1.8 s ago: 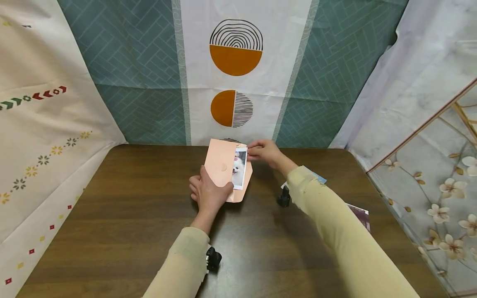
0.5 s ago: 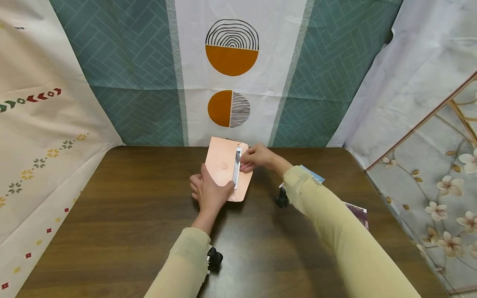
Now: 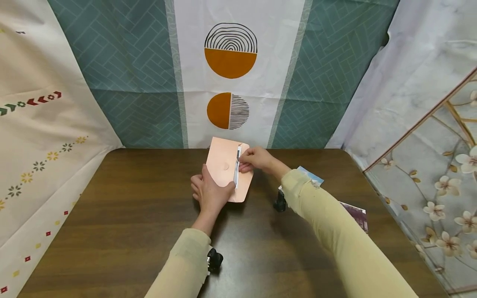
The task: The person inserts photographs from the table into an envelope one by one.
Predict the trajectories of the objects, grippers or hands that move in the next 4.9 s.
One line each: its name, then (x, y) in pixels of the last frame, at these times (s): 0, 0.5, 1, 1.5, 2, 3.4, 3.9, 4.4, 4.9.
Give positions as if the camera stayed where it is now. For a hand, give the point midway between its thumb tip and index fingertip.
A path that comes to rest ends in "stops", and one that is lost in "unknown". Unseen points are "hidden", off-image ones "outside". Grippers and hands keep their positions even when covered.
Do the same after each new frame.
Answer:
pastel kitten photograph: (313, 177) (313, 177) (313, 177) (313, 177) (313, 177) (313, 177) (313, 177) (313, 177) (296, 179)
right hand: (237, 162) (237, 168) (235, 168) (234, 168) (235, 168) (294, 160) (309, 165) (311, 174) (312, 178)

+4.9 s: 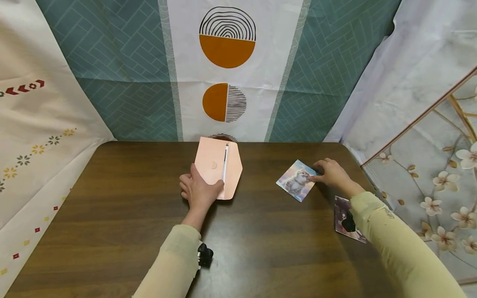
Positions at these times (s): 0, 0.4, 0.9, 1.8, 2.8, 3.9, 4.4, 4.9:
pastel kitten photograph: (298, 180) (294, 182) (292, 182) (300, 179) (303, 178) (288, 174) (261, 171) (242, 171)
right hand: (310, 173) (308, 172) (302, 170) (303, 170) (300, 166) (291, 148) (272, 143) (258, 145)

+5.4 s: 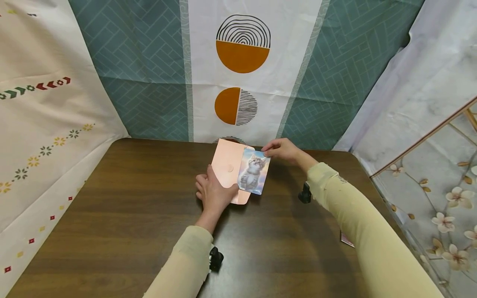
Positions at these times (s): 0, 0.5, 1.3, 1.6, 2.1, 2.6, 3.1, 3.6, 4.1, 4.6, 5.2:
pastel kitten photograph: (253, 171) (250, 172) (247, 171) (248, 172) (248, 173) (248, 171) (245, 169) (245, 168) stops
right hand: (261, 152) (255, 152) (254, 149) (258, 156) (255, 158) (251, 157) (247, 155) (245, 159) stops

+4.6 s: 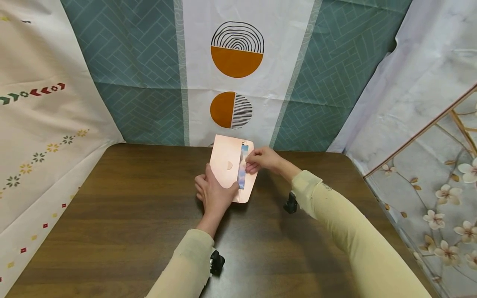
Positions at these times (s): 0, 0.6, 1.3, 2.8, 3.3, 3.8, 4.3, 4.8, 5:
right hand: (243, 162) (240, 162) (244, 165) (320, 179) (341, 194) (352, 210) (356, 215) stops

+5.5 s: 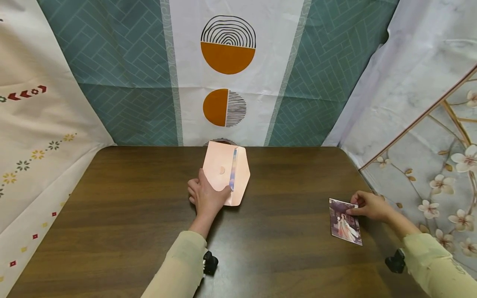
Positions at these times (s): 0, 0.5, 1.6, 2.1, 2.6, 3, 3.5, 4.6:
purple photograph of robed figures: (345, 222) (340, 216) (291, 183) (267, 175) (254, 174) (251, 175) (249, 174) (244, 171)
right hand: (349, 210) (348, 201) (298, 167) (274, 160) (261, 158) (257, 159) (253, 158) (250, 155)

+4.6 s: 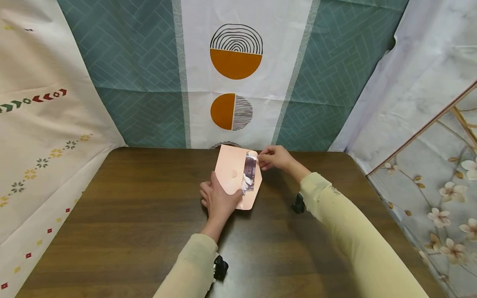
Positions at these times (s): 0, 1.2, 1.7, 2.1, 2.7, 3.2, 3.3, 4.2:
pink envelope: (237, 176) (239, 177) (240, 177) (241, 176) (242, 176) (239, 179) (239, 181) (238, 187)
purple photograph of robed figures: (250, 174) (249, 176) (248, 177) (249, 176) (250, 176) (247, 177) (248, 180) (245, 185)
right hand: (256, 158) (253, 162) (250, 161) (251, 162) (250, 164) (261, 165) (265, 165) (284, 168)

